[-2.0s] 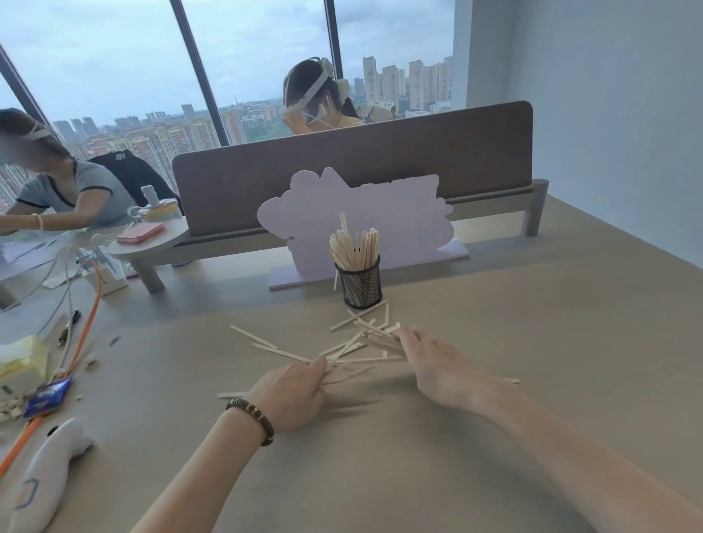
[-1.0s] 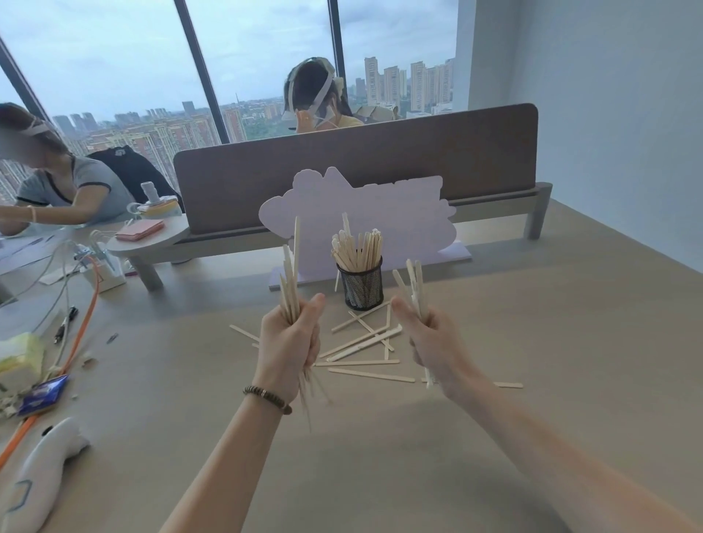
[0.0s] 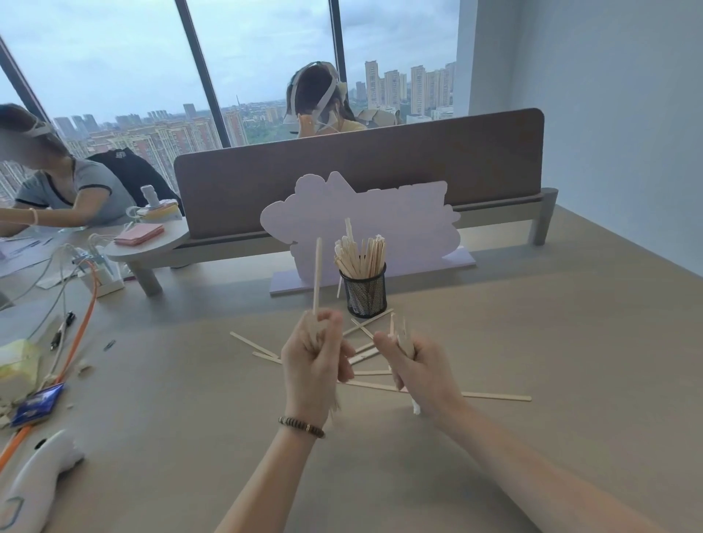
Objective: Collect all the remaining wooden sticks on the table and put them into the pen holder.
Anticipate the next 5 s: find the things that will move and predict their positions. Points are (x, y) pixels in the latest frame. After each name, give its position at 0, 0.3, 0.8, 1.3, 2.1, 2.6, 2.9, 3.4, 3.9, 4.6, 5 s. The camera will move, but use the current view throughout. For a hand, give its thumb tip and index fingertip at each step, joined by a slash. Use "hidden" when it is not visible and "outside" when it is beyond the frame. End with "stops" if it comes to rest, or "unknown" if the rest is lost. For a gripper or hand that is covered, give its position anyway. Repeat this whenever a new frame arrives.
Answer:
bundle of wooden sticks: (319, 346) (327, 361) (327, 366) (330, 369) (328, 377) (315, 306) (327, 244) (343, 259) (350, 260) hidden hidden
bundle of wooden sticks and wrapped straws: (408, 363) (407, 367) (413, 369) (409, 369) (410, 364) (417, 290) (401, 227) (383, 252) (377, 254) hidden hidden
small bunch of wooden sticks: (259, 349) (259, 349) (259, 349) (259, 349) (259, 349) (259, 349) (259, 349) (259, 349) (259, 349) (285, 300) (294, 353)
left hand: (334, 315)/(340, 323) (347, 334)/(342, 363) (333, 332)/(340, 345) (344, 332)/(347, 356) (330, 342)/(333, 365) (310, 283)/(316, 297) (315, 222)/(310, 224) (344, 239)/(333, 234) (361, 256)/(333, 232) (277, 348)/(292, 330) (270, 365)/(285, 361)
right hand: (373, 333)/(403, 372) (377, 333)/(406, 373) (386, 330)/(408, 375) (384, 336)/(404, 367) (400, 334)/(399, 357) (415, 269)/(413, 280) (402, 207)/(405, 214) (373, 247)/(388, 252) (376, 250)/(373, 229) (418, 337)/(427, 329) (467, 382)/(448, 386)

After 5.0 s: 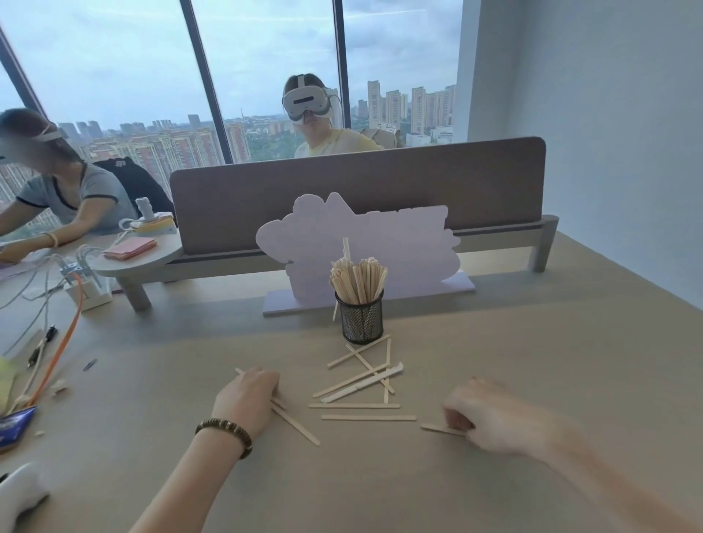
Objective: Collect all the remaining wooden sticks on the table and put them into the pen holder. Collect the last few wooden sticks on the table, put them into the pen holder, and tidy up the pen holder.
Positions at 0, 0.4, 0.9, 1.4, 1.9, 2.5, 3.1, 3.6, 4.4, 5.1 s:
small bunch of wooden sticks: (279, 410) (316, 414) (319, 396) (322, 376) (330, 365) (343, 369) (343, 382) (321, 391) (320, 398) (309, 320)
small bunch of sticks with a wrapped straw: (364, 384) (368, 386) (376, 386) (394, 387) (405, 386) (399, 393) (401, 379) (427, 393) (425, 383) (416, 360)
left hand: (259, 394)/(275, 390) (307, 404)/(312, 392) (324, 412)/(339, 379) (314, 395)/(322, 376) (315, 380)/(333, 374) (330, 385)/(334, 376) (320, 384)/(324, 384) (300, 399)/(304, 391) (298, 400)/(302, 397) (306, 344)/(296, 357)
right hand: (468, 421)/(447, 425) (389, 394)/(377, 379) (388, 389)/(388, 380) (414, 379)/(407, 376) (422, 375)/(419, 375) (412, 379)/(404, 378) (414, 364)/(407, 366) (442, 387)/(435, 382) (443, 385)/(435, 387) (425, 368)/(428, 375)

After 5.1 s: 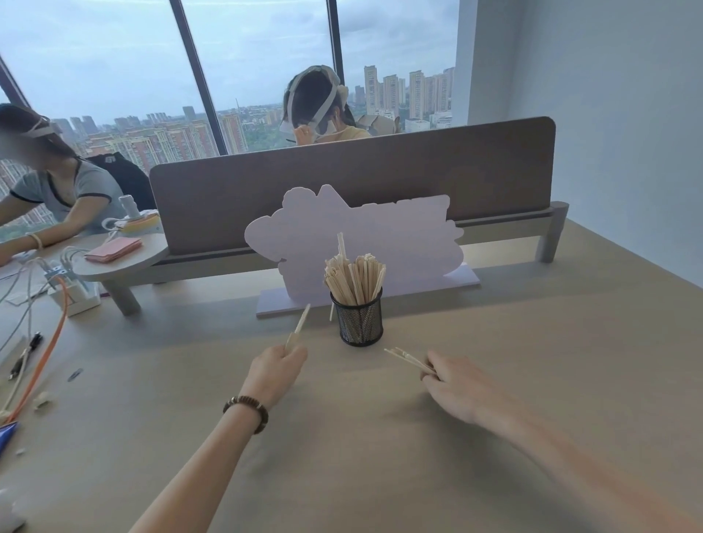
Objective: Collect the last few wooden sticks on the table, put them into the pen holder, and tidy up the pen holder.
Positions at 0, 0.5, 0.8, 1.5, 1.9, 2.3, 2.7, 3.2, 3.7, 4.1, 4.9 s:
small bunch of wooden sticks: (292, 339) (301, 313) (313, 308) (294, 323) (306, 332) (311, 355) (314, 371) (315, 285) (331, 276) (338, 280) hidden
small bunch of sticks with a wrapped straw: (418, 364) (413, 360) (415, 353) (434, 329) (420, 337) (408, 363) (399, 365) (397, 274) (378, 268) (375, 270) hidden
left hand: (300, 350)/(289, 364) (325, 312)/(319, 302) (336, 312)/(334, 312) (302, 316)/(310, 305) (324, 309)/(319, 323) (334, 323)/(308, 356) (309, 349)/(314, 354) (314, 273)/(314, 274) (339, 275)/(323, 280) (344, 288)/(310, 238) (336, 312)/(334, 285)
right hand: (428, 374)/(431, 381) (418, 367)/(416, 370) (415, 358)/(417, 362) (407, 302)/(439, 331) (384, 309)/(416, 341) (379, 317)/(407, 347) (396, 338)/(387, 350) (406, 256)/(405, 262) (377, 253)/(381, 260) (372, 269)/(375, 231) (364, 261)/(359, 233)

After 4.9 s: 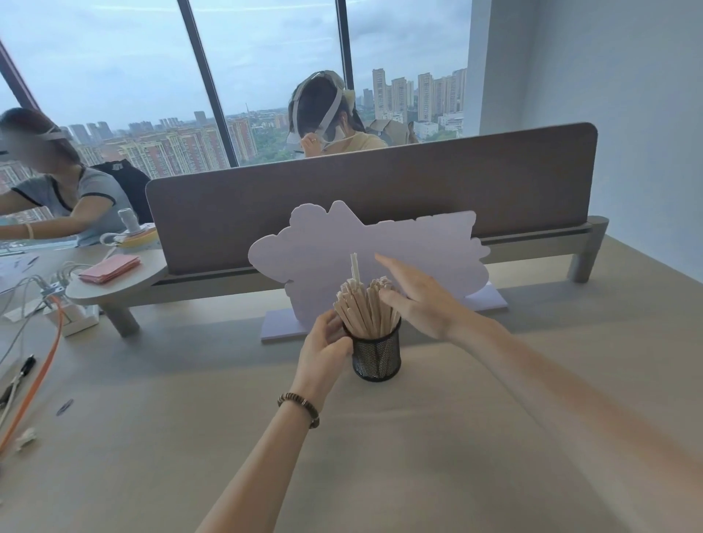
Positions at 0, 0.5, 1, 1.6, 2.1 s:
black mesh pen holder: (376, 353) (373, 352) (386, 354) (524, 345) (642, 317)
left hand: (348, 347)/(346, 312) (347, 360)/(355, 328) (367, 351)/(365, 329) (507, 338)/(496, 314) (626, 313)/(604, 297)
right hand: (381, 289)/(375, 256) (368, 286)/(350, 272) (419, 308)/(405, 326) (569, 293)/(541, 318) outside/(663, 304)

